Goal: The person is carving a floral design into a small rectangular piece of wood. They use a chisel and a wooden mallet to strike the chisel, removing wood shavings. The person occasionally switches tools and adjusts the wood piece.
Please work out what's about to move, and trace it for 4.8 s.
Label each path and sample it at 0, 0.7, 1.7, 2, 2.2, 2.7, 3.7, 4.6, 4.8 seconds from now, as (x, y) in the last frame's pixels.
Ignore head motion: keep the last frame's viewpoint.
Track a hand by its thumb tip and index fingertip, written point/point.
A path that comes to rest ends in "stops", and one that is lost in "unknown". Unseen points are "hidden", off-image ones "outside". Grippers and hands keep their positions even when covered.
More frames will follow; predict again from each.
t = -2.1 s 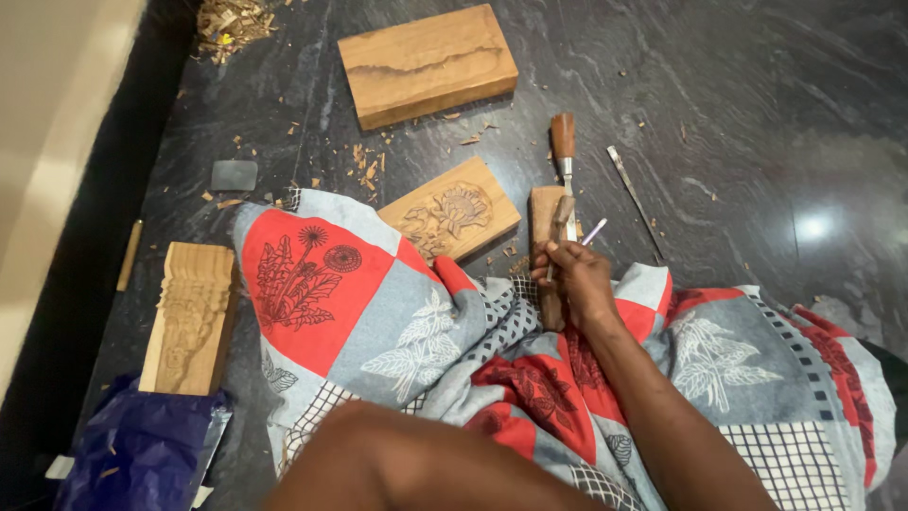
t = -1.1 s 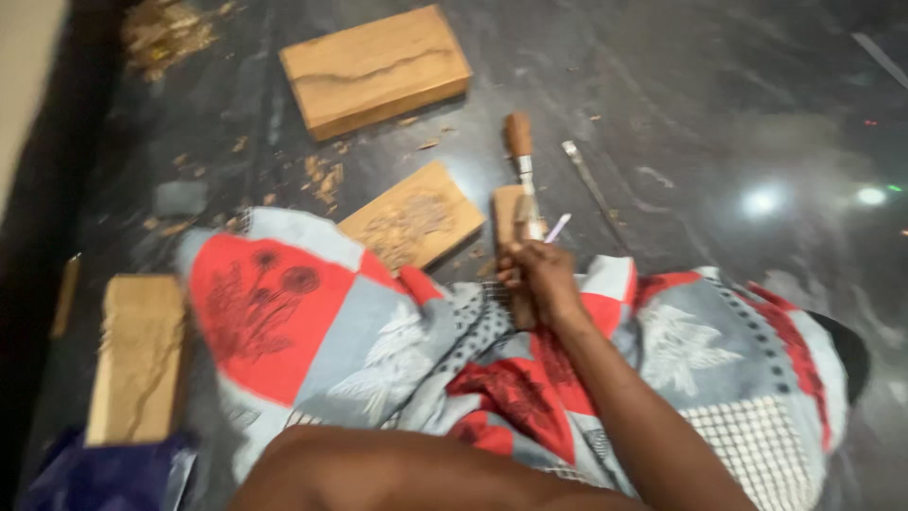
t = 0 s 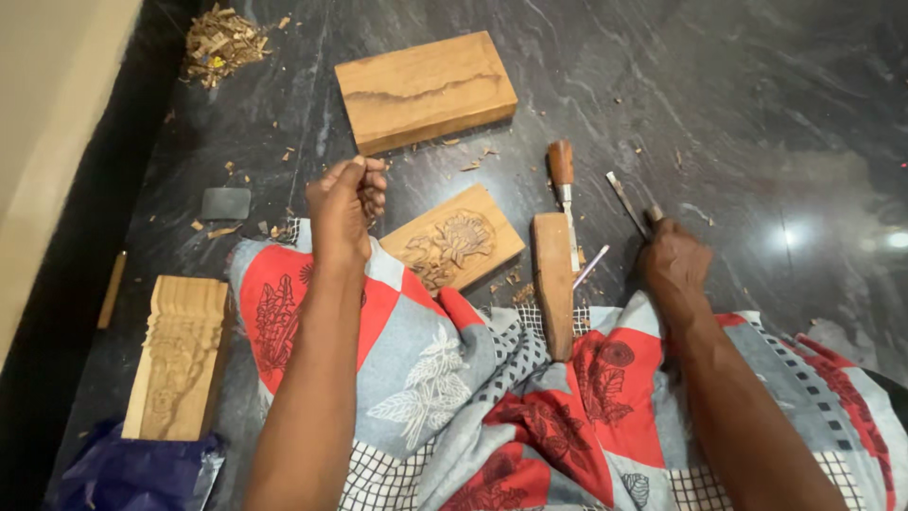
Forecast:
long thin all-metal chisel: (633, 214) (667, 204) (540, 264) (425, 201) (435, 206) (429, 201) (474, 231) (451, 207) (450, 211)
left hand: (358, 160)/(376, 168) (373, 168)/(386, 177) (503, 245)/(509, 237) (439, 206)/(440, 208) (451, 216)/(447, 219) (458, 218)/(457, 223) (495, 240)/(500, 248) (461, 207)/(464, 211) (461, 210)/(463, 214)
right hand: (650, 239)/(659, 228) (665, 209)/(656, 219) (553, 274)/(559, 250) (563, 277)/(587, 264) (539, 293)/(565, 275) (539, 290)/(564, 276) (521, 281)/(521, 276) (546, 297)/(574, 272) (534, 305)/(563, 285)

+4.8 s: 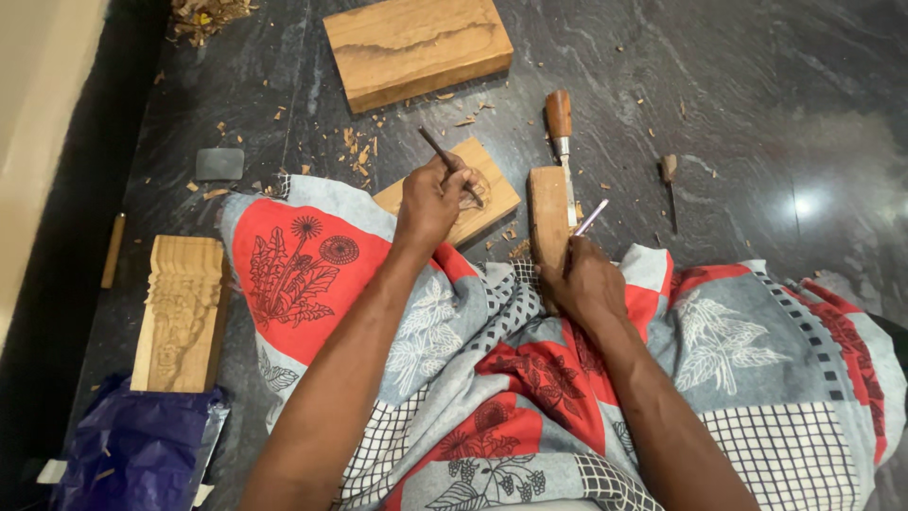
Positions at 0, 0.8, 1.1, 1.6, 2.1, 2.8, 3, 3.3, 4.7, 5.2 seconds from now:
wooden block mallet: (549, 234) (556, 243) (556, 246) (554, 247) (589, 138) (524, 139) (533, 122) (540, 159) (631, 175) (584, 128)
long thin all-metal chisel: (451, 165) (455, 152) (453, 154) (462, 153) (470, 161) (474, 172) (475, 173) (483, 176) (458, 160) (475, 167)
left hand: (466, 170)/(468, 174) (476, 179)/(481, 188) (476, 181)/(481, 187) (482, 184)/(482, 188) (485, 189)/(483, 187) (488, 194)/(487, 192) (488, 195)/(486, 189) (488, 196)/(485, 192) (484, 187)/(484, 190) (490, 193)/(485, 192)
right hand: (542, 268)/(572, 249) (541, 268)/(572, 249) (541, 268)/(571, 250) (539, 271)/(571, 245) (585, 197)/(634, 102) (555, 168)/(537, 74) (565, 174)/(552, 79) (573, 179)/(558, 97) (617, 210)/(637, 130) (581, 168)/(591, 79)

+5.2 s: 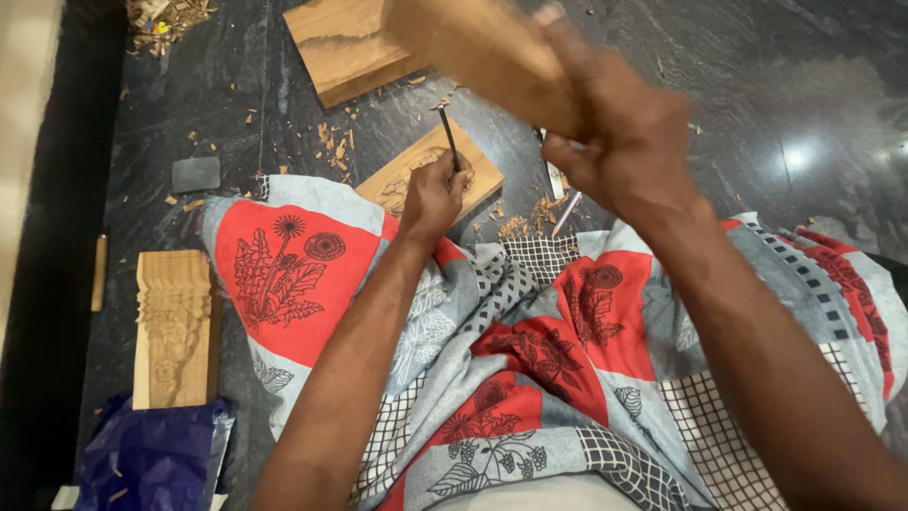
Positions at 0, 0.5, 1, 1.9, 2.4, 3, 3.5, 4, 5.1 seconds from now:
wooden block mallet: (504, 64) (468, 91) (526, 58) (569, 149) (537, 129) (542, 135) (541, 148) (539, 150) (457, 1)
long thin all-metal chisel: (451, 146) (456, 154) (437, 145) (369, 105) (399, 72) (449, 112) (445, 115) stops
left hand: (470, 172)/(464, 171) (472, 175)/(466, 171) (462, 171)/(462, 169) (402, 113)/(410, 121) (441, 114)/(446, 116) (467, 162)/(469, 161) (466, 161)/(473, 162) (461, 163)/(474, 160) (452, 166)/(464, 171)
right hand: (549, 130)/(543, 31) (547, 141)/(508, 49) (585, 127)/(579, 26) (568, 208)/(574, 181) (541, 221)/(559, 187) (543, 217)/(553, 184) (543, 217)/(552, 187) (542, 216)/(553, 185) (550, 97)/outside

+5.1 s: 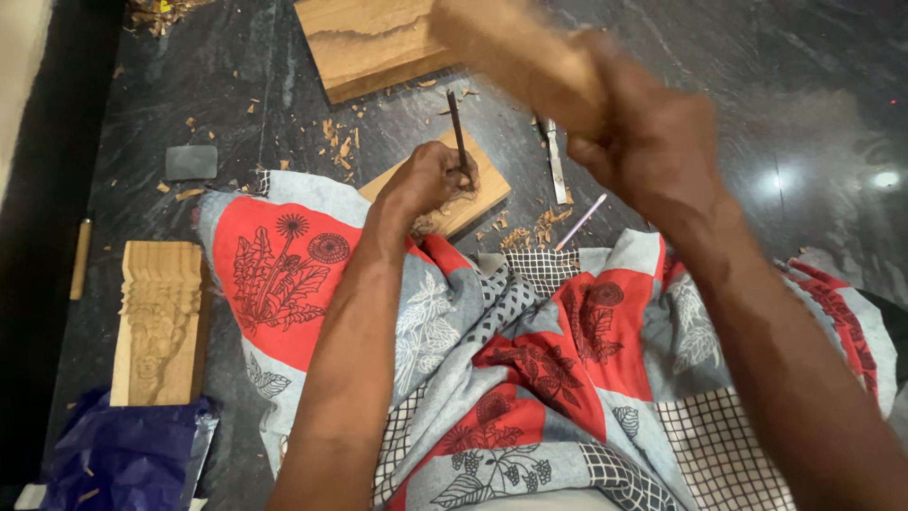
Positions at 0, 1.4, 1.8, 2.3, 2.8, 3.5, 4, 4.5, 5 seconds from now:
wooden block mallet: (532, 64) (550, 224) (546, 222) (548, 249) (548, 249) (547, 234) stops
long thin all-metal chisel: (458, 138) (399, 106) (400, 85) (403, 136) (393, 147) stops
small chisel with stubby wooden handle: (665, 170) (665, 170) (665, 170) (659, 172) (502, 172) (447, 159) (445, 166) stops
left hand: (458, 180)/(470, 185) (443, 127)/(449, 133) (429, 129)/(428, 127) (383, 146)/(385, 150) (510, 178)/(514, 167) (449, 156)/(443, 151) (458, 167)/(455, 159) (460, 176)/(458, 170) (463, 179)/(465, 173)
right hand: (573, 128)/(594, 28) (552, 263)/(557, 245) (543, 259)/(580, 256) (659, 193)/(671, 187) (534, 196)/(532, 193) (547, 279)/(576, 257) stops

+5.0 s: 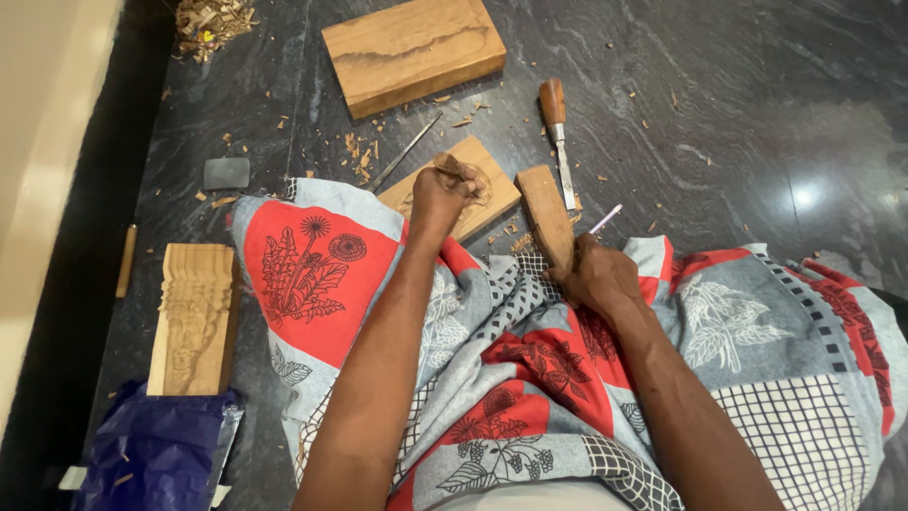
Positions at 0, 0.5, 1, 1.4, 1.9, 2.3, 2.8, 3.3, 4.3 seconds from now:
wooden block mallet: (549, 224) (549, 224) (552, 221) (550, 144) (544, 159) (572, 167) (573, 167) (564, 161) (552, 212)
small chisel with stubby wooden handle: (455, 173) (453, 174) (462, 176) (469, 179) (459, 175) (457, 167) (463, 169) (485, 187) (421, 157)
left hand: (470, 183)/(472, 177) (472, 182)/(473, 176) (473, 187)/(475, 183) (473, 192)/(481, 184) (469, 190)/(476, 188) (472, 181)/(474, 176) (472, 183)/(474, 177) (483, 192)/(494, 179) (447, 168)/(432, 148)
right hand: (547, 275)/(578, 256) (549, 275)/(577, 253) (554, 270)/(572, 253) (553, 214)/(592, 175) (564, 227)/(584, 183) (577, 236)/(603, 202) (575, 237)/(602, 205) (569, 227)/(604, 193) (537, 261)/(542, 262)

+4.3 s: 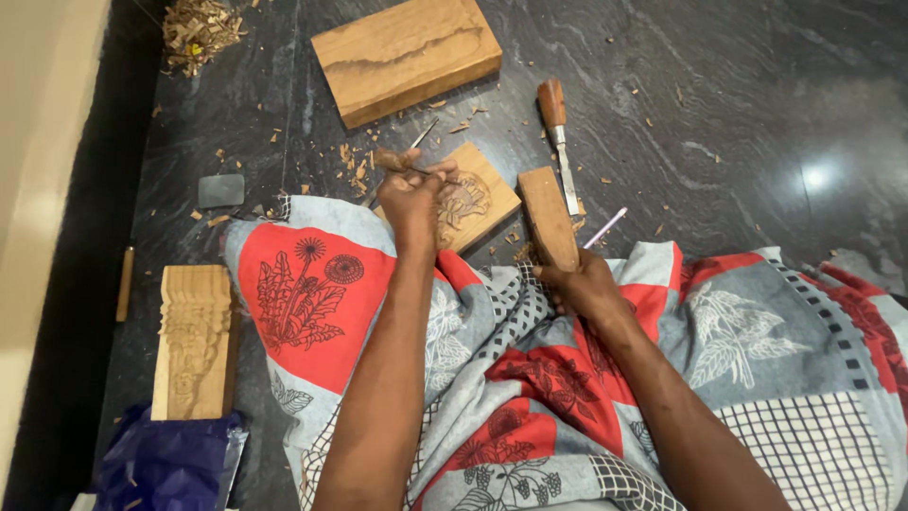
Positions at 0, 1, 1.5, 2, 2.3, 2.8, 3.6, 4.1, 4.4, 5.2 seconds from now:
wooden block mallet: (550, 227) (547, 225) (547, 225) (547, 224) (550, 227) (620, 95) (564, 113) (561, 115) (582, 115) (598, 166)
small chisel with stubby wooden handle: (409, 168) (491, 154) (504, 149) (501, 152) (502, 154) (505, 156) (504, 156) (507, 156) (510, 160) (520, 177)
left hand: (439, 173)/(422, 152) (501, 158)/(496, 155) (493, 172)/(504, 167) (490, 178)/(501, 168) (490, 178)/(503, 168) (493, 182)/(502, 175) (495, 183)/(503, 177) (496, 184)/(499, 179) (496, 184)/(503, 180) (494, 198)/(499, 195)
right hand: (537, 270)/(543, 270) (536, 268)/(541, 265) (536, 268)/(544, 267) (534, 268)/(541, 266) (545, 269)/(551, 271) (600, 168)/(630, 150) (585, 170)/(598, 108) (583, 172)/(594, 112) (581, 178)/(601, 124) (584, 224)/(629, 174)

